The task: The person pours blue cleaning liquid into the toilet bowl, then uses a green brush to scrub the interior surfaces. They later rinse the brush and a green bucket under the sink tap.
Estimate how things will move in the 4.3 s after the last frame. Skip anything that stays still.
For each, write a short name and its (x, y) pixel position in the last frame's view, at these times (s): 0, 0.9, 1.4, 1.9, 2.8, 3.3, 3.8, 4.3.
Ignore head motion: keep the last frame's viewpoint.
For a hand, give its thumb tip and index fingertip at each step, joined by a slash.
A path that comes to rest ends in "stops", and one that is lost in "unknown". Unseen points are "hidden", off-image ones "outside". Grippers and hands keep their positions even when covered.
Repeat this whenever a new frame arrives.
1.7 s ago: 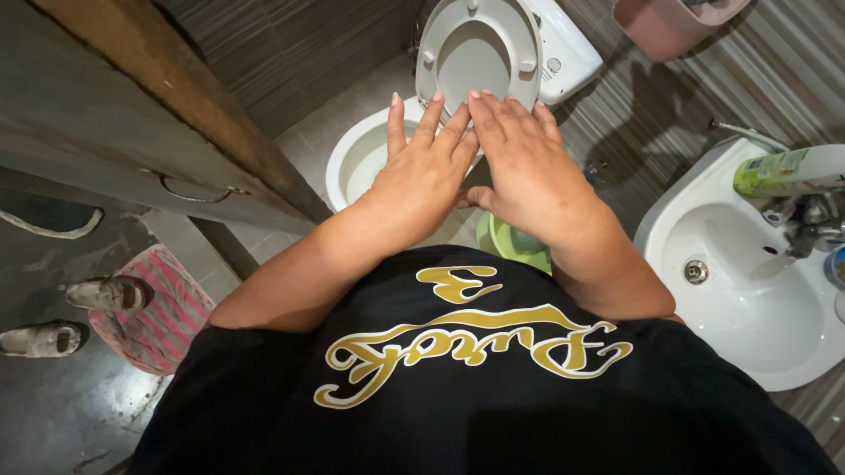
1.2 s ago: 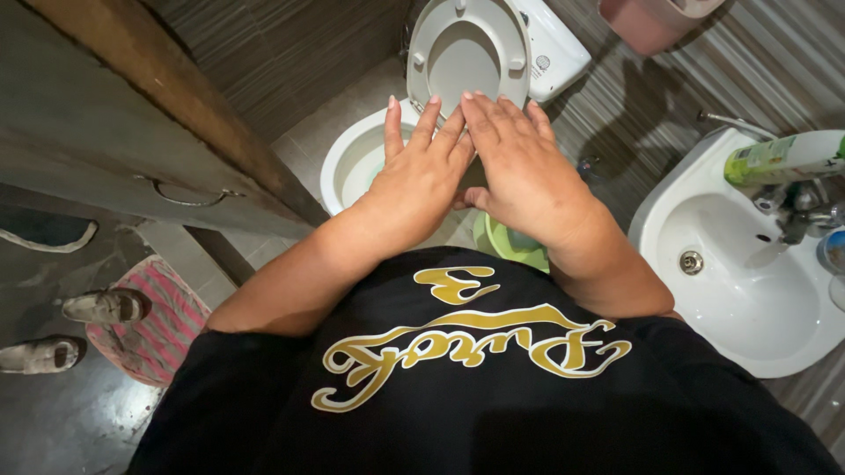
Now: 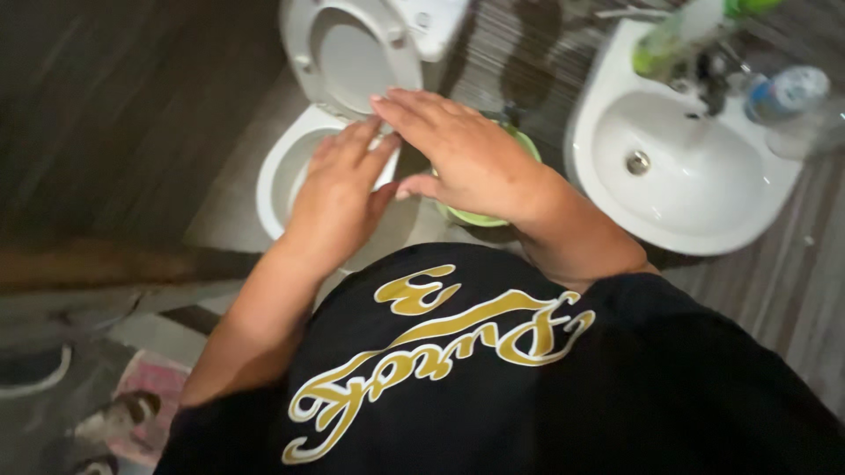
white and green spray bottle: (693, 29) (698, 23) (687, 35) (621, 63) (491, 120) (425, 203) (403, 214) (393, 224)
dark door with metal handle: (112, 284) (112, 284) (112, 284) (112, 284) (148, 320) (136, 416) (133, 472) outside
left hand: (392, 193)/(394, 136) (283, 189)/(257, 155) (405, 170)/(395, 125) (344, 177)/(326, 139) (232, 227)/(186, 228) (231, 346)/(157, 360) outside outside
right hand: (401, 195)/(376, 96) (722, 17)/outside (706, 3)/outside unknown

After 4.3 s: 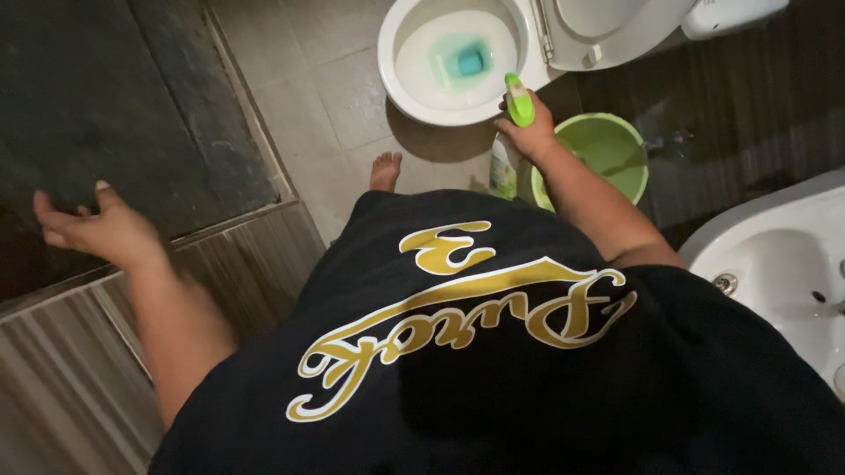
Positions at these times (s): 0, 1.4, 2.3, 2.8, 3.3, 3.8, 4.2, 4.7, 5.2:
white and green spray bottle: (508, 145) (502, 124) (506, 131) (520, 126) (538, 106) (540, 99) (550, 115) (552, 134) (555, 141)
dark door with metal handle: (106, 139) (116, 106) stops
left hand: (105, 189)/(39, 190) (306, 126)/(297, 104) (319, 93)/(314, 73) (348, 105)/(343, 86) (357, 113)/(352, 95) (362, 113)/(356, 95) (368, 116)/(362, 97) (375, 122)/(371, 104) (380, 123)/(376, 105)
right hand: (496, 125)/(508, 100) (491, 90)/(504, 81) (496, 90)/(513, 87) (514, 87)/(530, 76) (531, 70)/(547, 55) (533, 60)/(549, 46) (543, 73)/(560, 59) (544, 97)/(562, 84) (548, 105)/(565, 97)

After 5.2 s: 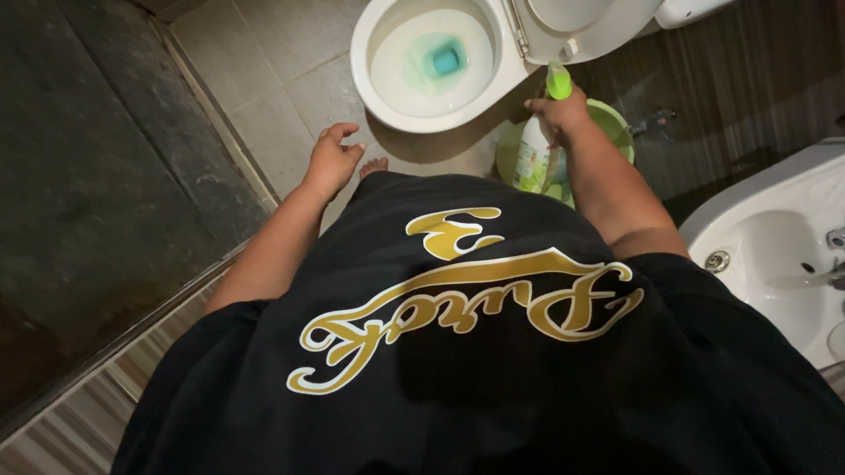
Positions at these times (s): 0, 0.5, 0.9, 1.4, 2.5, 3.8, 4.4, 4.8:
white and green spray bottle: (539, 137) (539, 149) (525, 148) (506, 141) (483, 122) (491, 123) (507, 142) (503, 148)
left hand: (361, 145)/(355, 127) (374, 160)/(367, 142) (391, 172)/(380, 157) (388, 186)/(376, 170) (345, 185)/(335, 170) (347, 179)/(338, 163) stops
right hand: (528, 103)/(543, 92) (519, 122)/(527, 114) (497, 130)/(502, 119) (475, 130)/(479, 116) (460, 87)/(473, 74) (472, 87)/(486, 71) (489, 103)/(503, 100) (483, 112)/(497, 105)

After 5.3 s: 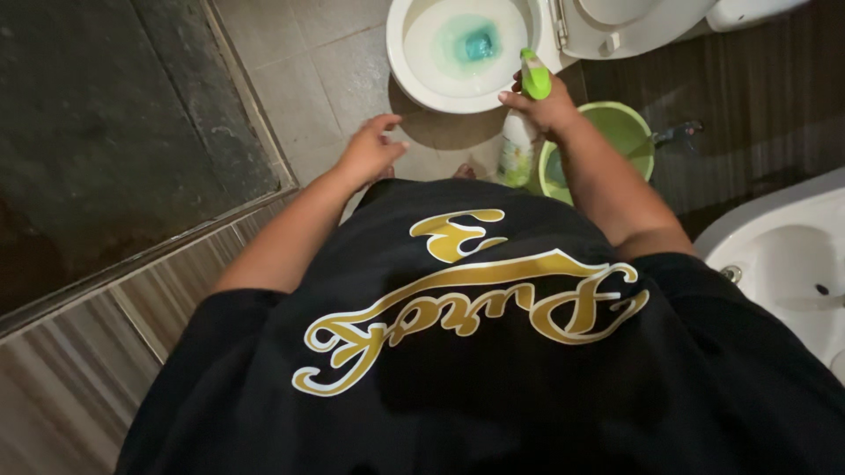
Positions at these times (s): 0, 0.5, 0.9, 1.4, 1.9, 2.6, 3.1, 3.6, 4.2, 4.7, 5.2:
white and green spray bottle: (520, 128) (489, 74) (487, 79) (483, 88) (463, 79) (455, 52) (457, 47) (465, 48) (466, 46) (442, 59) (426, 60)
left hand: (404, 147)/(397, 121) (495, 101)/(490, 29) (506, 84)/(509, 25) (509, 88)/(507, 40) (495, 81)/(490, 54) (466, 59)/(464, 44) (468, 61)/(472, 37) (476, 61)/(481, 37) (475, 58)/(482, 37) (446, 66)/(456, 51) (429, 62)/(438, 51)
right hand: (501, 95)/(517, 79) (469, 48)/(503, 20) (467, 68)/(513, 20) (529, 108)/(538, 69) (572, 139)/(572, 127) (550, 136)/(551, 128) (547, 143)/(550, 134) (551, 151)/(554, 143) stops

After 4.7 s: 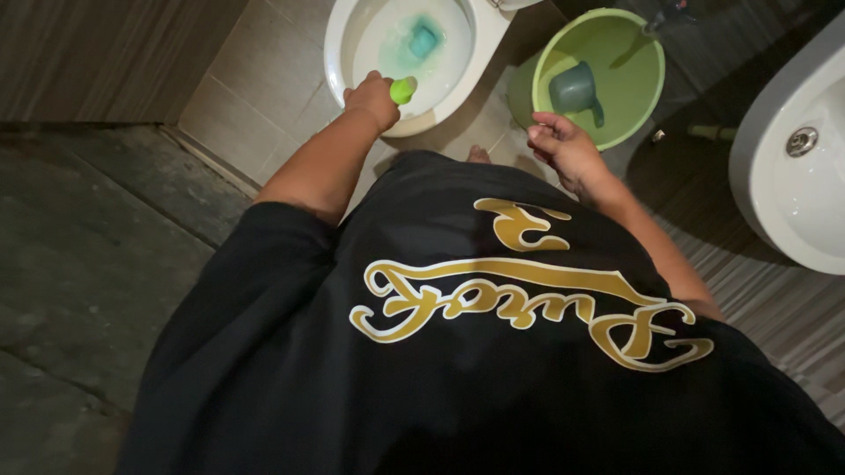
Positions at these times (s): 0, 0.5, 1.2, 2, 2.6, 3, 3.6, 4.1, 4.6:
white and green spray bottle: (389, 108) (377, 116) (361, 108) (468, 101) (490, 101) stops
left hand: (396, 112)/(398, 91) (380, 118)/(383, 100) (382, 102)/(357, 78) (489, 64)/(470, 52) (499, 95)/(455, 66) (501, 131)/(490, 92) stops
right hand: (533, 134)/(534, 118) (532, 133)/(533, 119) (531, 135)/(532, 120) (457, 119)/(467, 43) (464, 79)/(477, 67) (459, 59)/(472, 53) (460, 59)/(474, 49) stops

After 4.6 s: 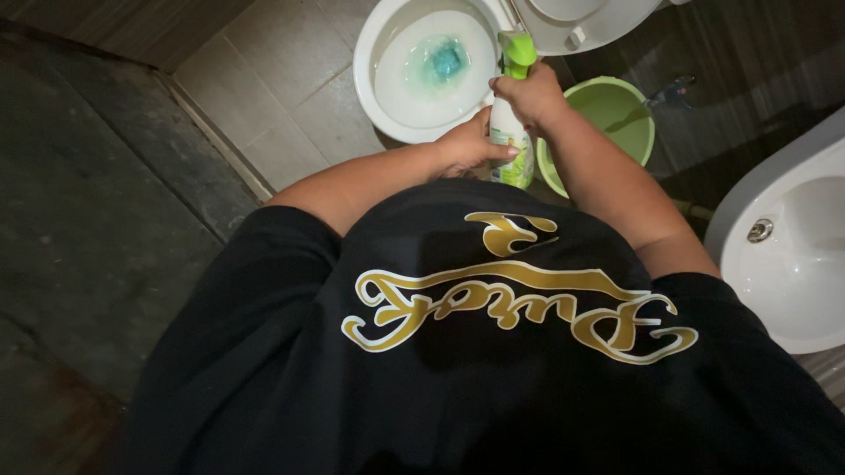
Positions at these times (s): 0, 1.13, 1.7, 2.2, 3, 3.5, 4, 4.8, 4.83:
white and green spray bottle: (512, 121) (506, 119) (511, 117) (528, 72) (529, 62) (526, 69) (533, 94) (562, 134) (562, 134)
left hand: (514, 152)/(510, 114) (509, 153)/(500, 122) (507, 158)/(506, 117) (497, 149)/(486, 109) (491, 142)/(477, 107) (492, 145)/(479, 110) stops
right hand: (495, 82)/(506, 72) (499, 79)/(506, 56) (502, 71)/(518, 64) (524, 22)/(546, 2) outside (518, 11)/(538, 1) (525, 49)/(541, 38) (581, 79)/(590, 86) (579, 83)/(589, 87)

